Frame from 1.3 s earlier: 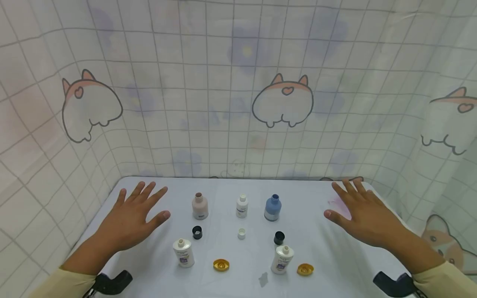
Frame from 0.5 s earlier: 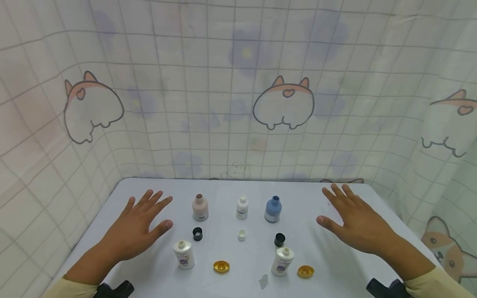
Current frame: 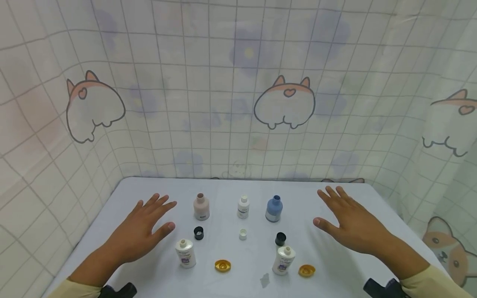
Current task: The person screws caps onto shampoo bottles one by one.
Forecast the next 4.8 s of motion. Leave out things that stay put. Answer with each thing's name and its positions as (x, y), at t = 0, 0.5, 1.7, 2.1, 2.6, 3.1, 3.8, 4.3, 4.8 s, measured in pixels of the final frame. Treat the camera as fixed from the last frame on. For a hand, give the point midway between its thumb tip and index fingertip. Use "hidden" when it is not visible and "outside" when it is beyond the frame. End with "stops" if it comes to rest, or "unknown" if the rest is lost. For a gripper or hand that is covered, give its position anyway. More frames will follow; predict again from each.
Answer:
left hand: (178, 211) (176, 215) (186, 241) (189, 245) stops
right hand: (312, 204) (307, 204) (300, 207) (298, 207) (295, 208) (290, 211) (280, 215) (273, 219) (267, 224)

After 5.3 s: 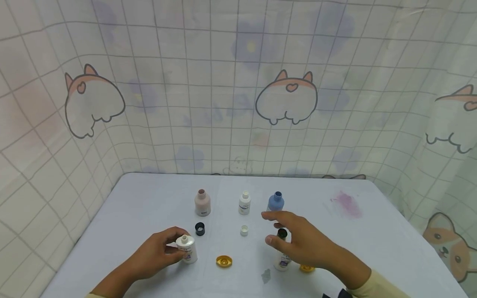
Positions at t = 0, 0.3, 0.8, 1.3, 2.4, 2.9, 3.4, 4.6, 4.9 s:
right hand: (261, 224) (257, 226) (249, 231) (241, 236) (230, 247) (228, 250) (225, 253) (222, 256) (222, 256)

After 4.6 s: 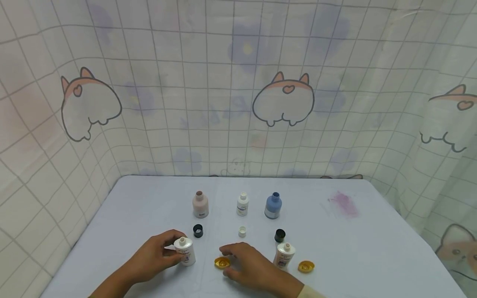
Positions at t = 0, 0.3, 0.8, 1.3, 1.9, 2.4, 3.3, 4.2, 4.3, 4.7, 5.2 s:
gold oval cap: (222, 262) (222, 262) (223, 262) (223, 259) (226, 253) (226, 248) (223, 244) (218, 242) (217, 242) (214, 240) (212, 238)
right hand: (221, 258) (221, 257) (221, 256) (222, 255) (223, 251) (223, 247) (218, 241) (216, 237) (216, 237) (213, 238) (209, 235)

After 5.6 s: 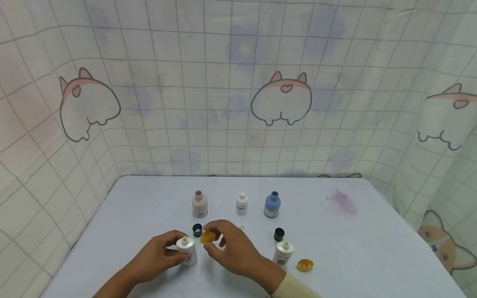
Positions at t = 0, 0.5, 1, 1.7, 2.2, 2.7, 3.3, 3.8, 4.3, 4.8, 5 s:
gold oval cap: (208, 237) (205, 237) (203, 235) (196, 235) (193, 235) (190, 236) (187, 237) stops
right hand: (205, 234) (206, 235) (202, 232) (196, 231) (195, 234) (191, 233) (187, 235) (185, 236) (185, 237) (184, 239) (189, 238)

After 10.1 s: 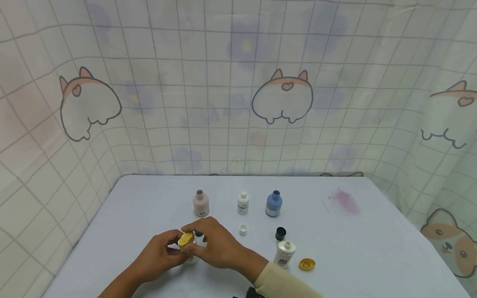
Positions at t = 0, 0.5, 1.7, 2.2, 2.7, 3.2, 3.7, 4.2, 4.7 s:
white oval shampoo bottle: (189, 252) (189, 252) (189, 252) (188, 248) (182, 239) (174, 229) (168, 222) (165, 220) (159, 218)
gold oval cap: (186, 239) (186, 240) (187, 238) (185, 235) (178, 227) (170, 217) (163, 211) (161, 208) (154, 206)
left hand: (193, 245) (193, 245) (194, 243) (192, 240) (185, 232) (177, 223) (169, 217) (167, 214) (161, 211)
right hand: (185, 235) (185, 236) (187, 236) (197, 236) (208, 237) (213, 240) (218, 242) (220, 245) (223, 246)

